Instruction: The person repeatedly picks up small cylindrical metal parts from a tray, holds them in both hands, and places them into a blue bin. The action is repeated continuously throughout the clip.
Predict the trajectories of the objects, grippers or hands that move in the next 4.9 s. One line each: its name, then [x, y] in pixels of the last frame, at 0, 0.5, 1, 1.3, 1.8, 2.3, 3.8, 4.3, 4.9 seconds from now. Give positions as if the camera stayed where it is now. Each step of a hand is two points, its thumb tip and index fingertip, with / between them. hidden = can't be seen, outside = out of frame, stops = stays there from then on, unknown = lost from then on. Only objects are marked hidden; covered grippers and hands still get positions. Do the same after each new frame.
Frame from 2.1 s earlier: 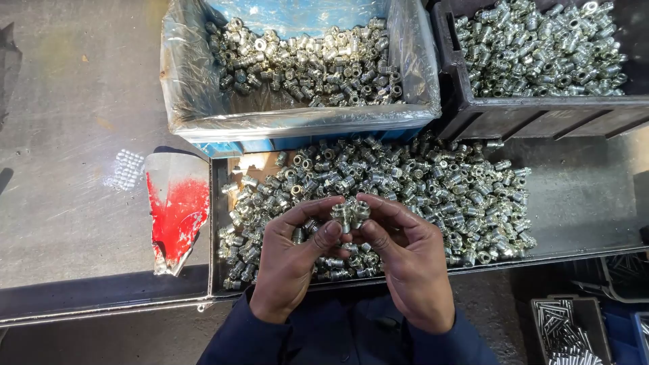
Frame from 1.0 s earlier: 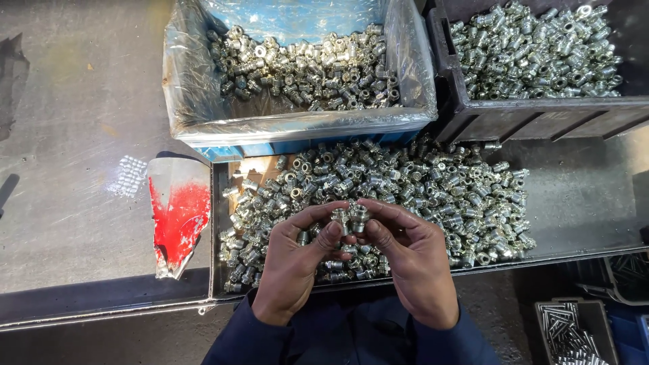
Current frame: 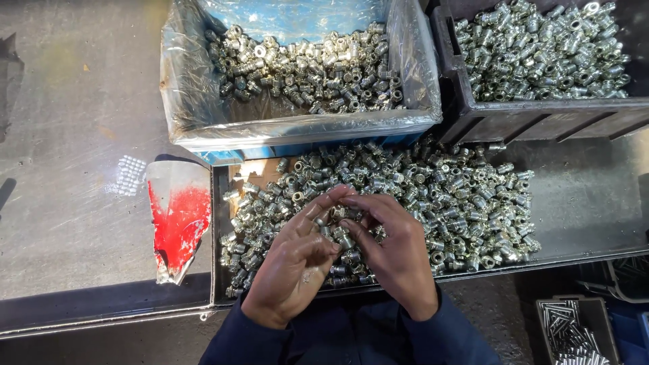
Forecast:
silver threaded metal fitting: [341, 213] [350, 215] [359, 221] [368, 219] [364, 218] [362, 222] [357, 227] [382, 217] [396, 226]
left hand: [337, 247]/[347, 188] [356, 236]/[335, 201] [364, 244]/[354, 212] [350, 238]/[351, 208] [354, 237]/[351, 202] [341, 230]/[345, 205] [341, 133]/[332, 77] [276, 72]/[255, 34] [266, 110]/[258, 50]
right hand: [344, 227]/[344, 196] [354, 228]/[348, 202] [358, 237]/[361, 209] [369, 234]/[369, 202] [365, 237]/[365, 200] [368, 233]/[365, 200] [344, 240]/[363, 224] [370, 224]/[388, 209] [399, 241]/[390, 203]

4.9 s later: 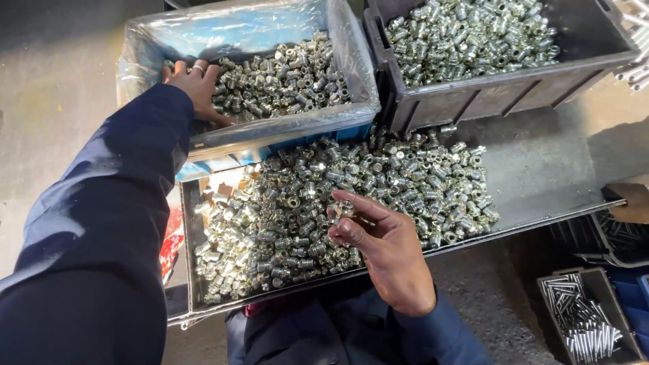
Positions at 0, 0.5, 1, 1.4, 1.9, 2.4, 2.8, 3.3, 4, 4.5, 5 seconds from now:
silver threaded metal fitting: [342, 212] [348, 207] [341, 205] [310, 189] hidden hidden hidden hidden hidden hidden hidden
handful of silver metal fittings: hidden hidden [177, 128] [231, 244] [272, 212] [288, 220] hidden hidden hidden hidden hidden
silver threaded metal fitting: hidden hidden hidden hidden [275, 234] [321, 207] [323, 197] [320, 202] [318, 203] stops
silver threaded metal fitting: hidden hidden hidden hidden hidden hidden [304, 197] [302, 211] [300, 207] stops
left hand: [233, 125]/[218, 71] [229, 113]/[224, 79] [178, 90]/[198, 89] [225, 218]/[240, 204] [251, 193]/[267, 177] [275, 197]/[291, 175] [307, 211]/[305, 181] [312, 222]/[303, 206] [300, 219]/[302, 197] [296, 219]/[296, 192] [292, 207]/[301, 194]
right hand: [342, 224]/[337, 192] [357, 216]/[348, 189] [353, 214]/[340, 189] [322, 203]/[326, 178] [277, 247]/[273, 217] [321, 212]/[315, 198] [319, 208]/[323, 184] [320, 217]/[320, 189] [318, 218]/[319, 189] [314, 218]/[316, 187] [316, 213]/[315, 188]

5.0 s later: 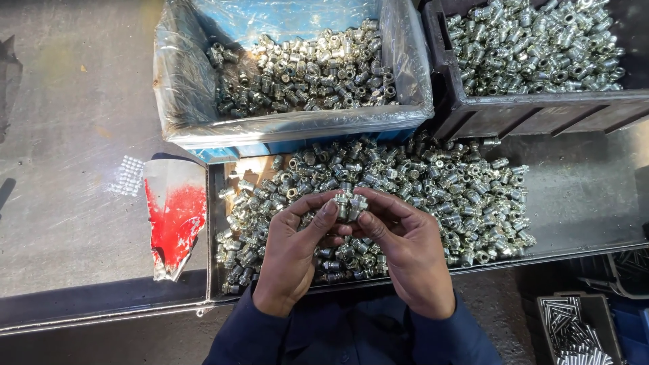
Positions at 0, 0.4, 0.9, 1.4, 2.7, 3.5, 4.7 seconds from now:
silver threaded metal fitting: hidden [322, 206] [328, 201] [338, 205] [341, 211] [336, 207] hidden
left hand: [335, 208]/[341, 194] [308, 186]/[322, 171] [331, 201]/[353, 189] [352, 221]/[349, 182] [336, 216]/[342, 192] [331, 217]/[335, 188] [358, 213]/[363, 148]
right hand: [361, 219]/[357, 190] [339, 224]/[339, 189] [343, 222]/[347, 207] [356, 223]/[368, 186] [362, 224]/[363, 193] [354, 225]/[357, 189] [348, 223]/[342, 214]

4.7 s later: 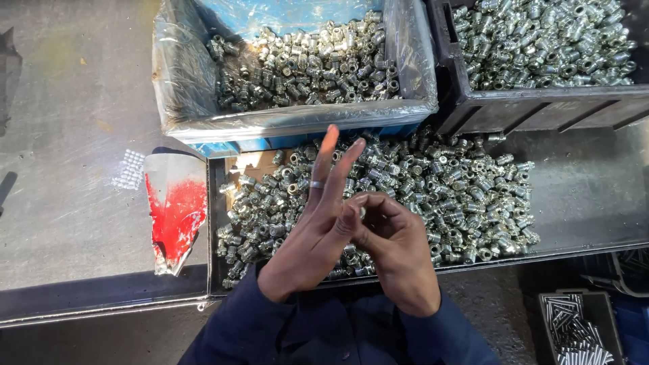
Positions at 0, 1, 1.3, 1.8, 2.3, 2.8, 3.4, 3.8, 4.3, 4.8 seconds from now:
silver threaded metal fitting: [360, 212] [370, 211] [375, 216] [375, 209] hidden hidden hidden hidden hidden hidden
handful of silver metal fittings: hidden hidden hidden [258, 97] [320, 195] [322, 203] [320, 209] [316, 225] [309, 218] [307, 217]
silver threaded metal fitting: hidden hidden hidden hidden hidden hidden [347, 188] [347, 209] [346, 200] [345, 201]
silver threaded metal fitting: hidden hidden hidden hidden hidden [343, 209] [364, 190] [367, 205] [365, 201] [364, 201]
left hand: [357, 211]/[364, 144] [270, 79]/[264, 105] [265, 109]/[271, 114] [278, 78]/[289, 82] [325, 172]/[337, 171] [341, 185]/[351, 174] [358, 201]/[357, 175] [362, 226]/[356, 187] [349, 217]/[350, 185] [344, 215]/[345, 183]
right hand: [348, 220]/[342, 210] [377, 225]/[370, 190] [384, 230]/[374, 195] [385, 223]/[373, 189] [338, 220]/[340, 182] [329, 220]/[339, 198] [363, 207]/[368, 181] [362, 220]/[370, 194] [364, 218]/[367, 188] [368, 216]/[369, 186]

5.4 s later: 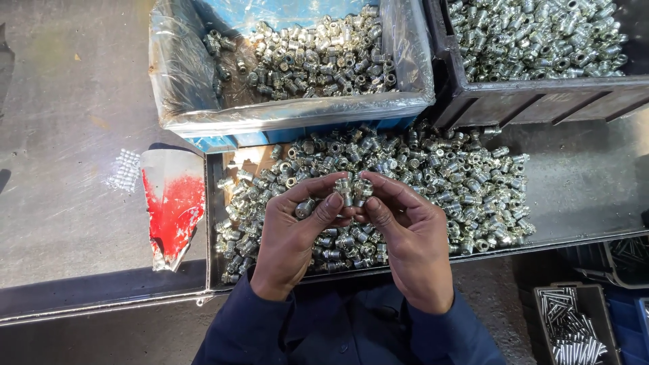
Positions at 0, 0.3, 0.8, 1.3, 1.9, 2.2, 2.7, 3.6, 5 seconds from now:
handful of silver metal fittings: [304, 209] [306, 207] [323, 198] hidden hidden hidden hidden hidden hidden
left hand: [342, 200]/[344, 175] [340, 199]/[345, 178] [317, 172]/[328, 163] [337, 180]/[342, 166] [348, 205]/[347, 173] [345, 201]/[346, 172] [348, 202]/[350, 173] [344, 198]/[347, 175] [281, 85]/[259, 47]
right hand: [368, 204]/[367, 174] [367, 205]/[366, 177] [339, 205]/[346, 171] [365, 195]/[372, 174] [369, 207]/[372, 175] [371, 204]/[372, 175] [364, 206]/[368, 174] [363, 207]/[366, 172] [358, 210]/[371, 172]

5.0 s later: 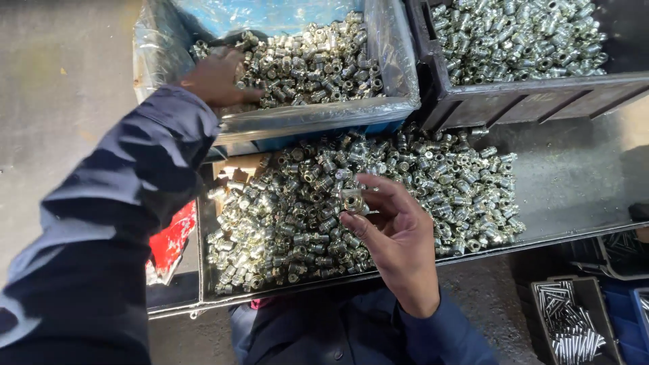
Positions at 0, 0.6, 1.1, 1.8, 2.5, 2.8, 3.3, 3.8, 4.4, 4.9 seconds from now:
silver threaded metal fitting: [352, 200] [364, 198] [356, 199] [351, 198] [367, 182] [373, 181] [348, 200] [337, 197] [344, 202] [349, 212]
handful of silver metal fittings: hidden hidden hidden hidden hidden [259, 79] [312, 201] [320, 213] [315, 210] [317, 215]
left hand: [267, 94]/[244, 57] [260, 109]/[242, 81] [251, 117]/[260, 117] [284, 100]/[291, 100] [274, 103]/[281, 111] [284, 82]/[265, 62] [319, 195]/[333, 188] [340, 219]/[345, 189] [337, 202]/[337, 173] [335, 222]/[331, 185]
right hand: [344, 218]/[356, 180] [369, 208]/[364, 181] [365, 211]/[357, 179] [361, 208]/[351, 182] [388, 198]/[376, 169] [390, 196]/[381, 168] [340, 206]/[343, 181] [333, 211]/[339, 183] [344, 214]/[347, 190] [345, 228]/[348, 200]

